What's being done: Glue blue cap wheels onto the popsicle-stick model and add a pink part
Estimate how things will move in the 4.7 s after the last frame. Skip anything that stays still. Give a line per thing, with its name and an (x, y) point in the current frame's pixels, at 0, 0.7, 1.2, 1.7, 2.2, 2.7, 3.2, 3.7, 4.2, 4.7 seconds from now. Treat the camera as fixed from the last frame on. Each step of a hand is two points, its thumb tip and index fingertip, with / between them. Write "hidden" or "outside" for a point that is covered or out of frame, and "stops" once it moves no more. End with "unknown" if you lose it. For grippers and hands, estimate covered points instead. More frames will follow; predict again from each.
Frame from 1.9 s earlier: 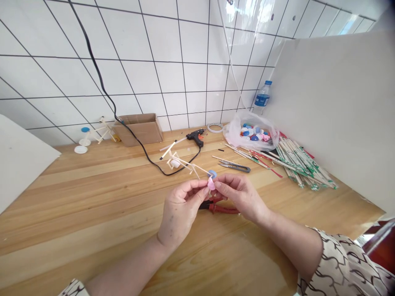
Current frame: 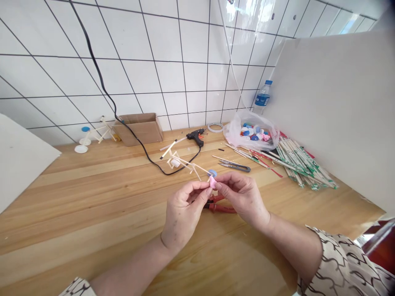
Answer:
left hand: (212, 189)/(212, 187) (214, 187)/(213, 188) (213, 184)/(210, 186) (215, 187)/(214, 189) (214, 186)/(214, 190) (213, 184)/(214, 192) (208, 181)/(209, 181) (212, 186)/(210, 182) stops

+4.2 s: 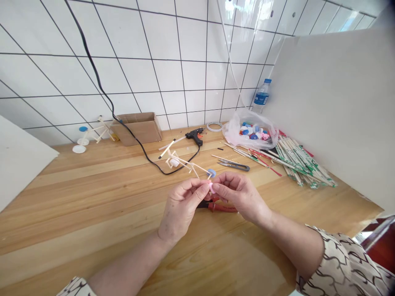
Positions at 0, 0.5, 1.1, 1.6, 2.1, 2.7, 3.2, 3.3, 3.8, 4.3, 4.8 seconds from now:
right hand: (211, 186)/(212, 189) (211, 187)/(210, 191) (206, 194)/(209, 188) (208, 189)/(208, 190) (210, 192)/(207, 188) (213, 193)/(212, 194) (213, 199)/(212, 189) (211, 199)/(210, 193) (212, 194)/(209, 191) (214, 195)/(213, 191) (214, 202)/(214, 193)

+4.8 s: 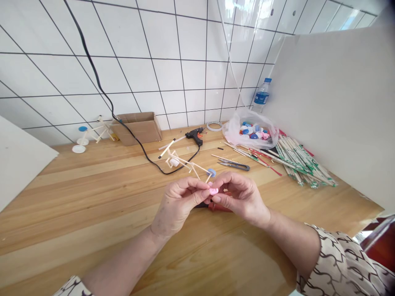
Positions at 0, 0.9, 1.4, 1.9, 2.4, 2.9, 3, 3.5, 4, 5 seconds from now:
small pink heart-shaped piece: (214, 192) (210, 183) (207, 188) (207, 189) (209, 188) (209, 190) (209, 191) (208, 192) (208, 195) (204, 187)
left hand: (210, 191)/(209, 189) (209, 187)/(205, 176) (209, 190)/(211, 188) (209, 190)/(211, 189) (209, 190)/(211, 191) (210, 192)/(212, 193) (210, 192)/(212, 193) (209, 192)/(212, 194) (210, 196)/(213, 196) (204, 186)/(205, 186)
right hand: (214, 201)/(214, 193) (214, 186)/(214, 184) (210, 186)/(211, 192) (209, 188)/(211, 193) (209, 187)/(212, 195) (207, 191)/(211, 198) (207, 192)/(211, 200) (206, 191)/(211, 201) (206, 192)/(211, 200) (207, 190)/(208, 187)

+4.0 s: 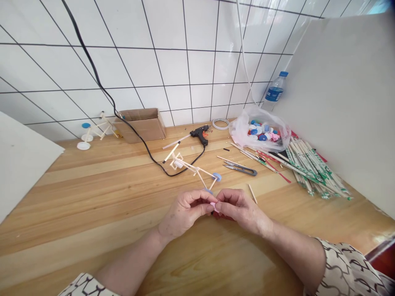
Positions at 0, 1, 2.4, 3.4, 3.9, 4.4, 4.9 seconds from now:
small pink heart-shaped piece: (214, 206) (211, 199) (211, 198) (213, 197) stops
left hand: (215, 207)/(219, 208) (210, 197)/(212, 197) (210, 198)/(210, 197) (215, 200)/(216, 198) (215, 197)/(216, 199) (214, 196)/(215, 202) (215, 196)/(214, 202)
right hand: (212, 204)/(217, 212) (214, 205)/(214, 198) (213, 210)/(210, 198) (213, 200)/(213, 202) (213, 197)/(215, 201) (212, 197)/(215, 201) (222, 187)/(218, 200)

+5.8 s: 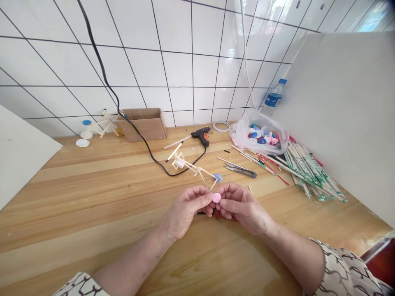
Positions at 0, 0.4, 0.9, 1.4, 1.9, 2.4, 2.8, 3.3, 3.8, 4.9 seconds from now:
small pink heart-shaped piece: (217, 198) (217, 204) (218, 205) (219, 203) (217, 201) (217, 207) (217, 203) (217, 206) (215, 202) (217, 194)
left hand: (217, 196)/(215, 202) (218, 200)/(216, 207) (219, 201)/(217, 207) (220, 201)/(217, 208) (218, 204)/(220, 200) (218, 205)/(220, 209) (219, 205)/(222, 202) (218, 206)/(221, 208) (213, 201)/(215, 199) (217, 198)/(215, 193)
right hand: (219, 201)/(218, 197) (218, 203)/(218, 203) (220, 211)/(219, 205) (223, 198)/(219, 200) (217, 200)/(219, 204) (217, 206)/(218, 209) (216, 200)/(219, 209) (216, 205)/(219, 210) (220, 211)/(217, 201) (221, 201)/(216, 194)

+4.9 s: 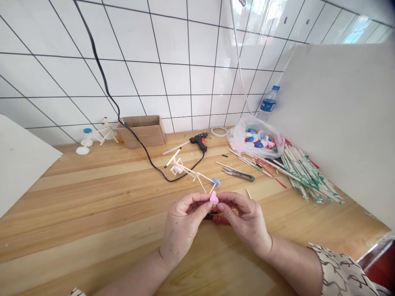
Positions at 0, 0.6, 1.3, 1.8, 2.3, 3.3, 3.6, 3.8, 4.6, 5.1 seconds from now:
small pink heart-shaped piece: (214, 198) (216, 201) (217, 202) (217, 207) (216, 206) (214, 200) (215, 201) (215, 199) (214, 204) (218, 205)
left hand: (214, 203)/(213, 197) (218, 206)/(217, 205) (221, 203)/(221, 203) (221, 208)/(219, 212) (221, 208)/(217, 209) (218, 202)/(214, 203) (219, 205)/(214, 207) (218, 203)/(215, 202) (214, 198)/(213, 200) (222, 206)/(217, 207)
right hand: (218, 205)/(213, 199) (218, 206)/(214, 205) (222, 201)/(217, 198) (221, 208)/(219, 207) (221, 207)/(218, 205) (216, 202)/(215, 206) (214, 201)/(214, 208) (215, 200)/(214, 207) (214, 203)/(215, 207) (218, 201)/(217, 204)

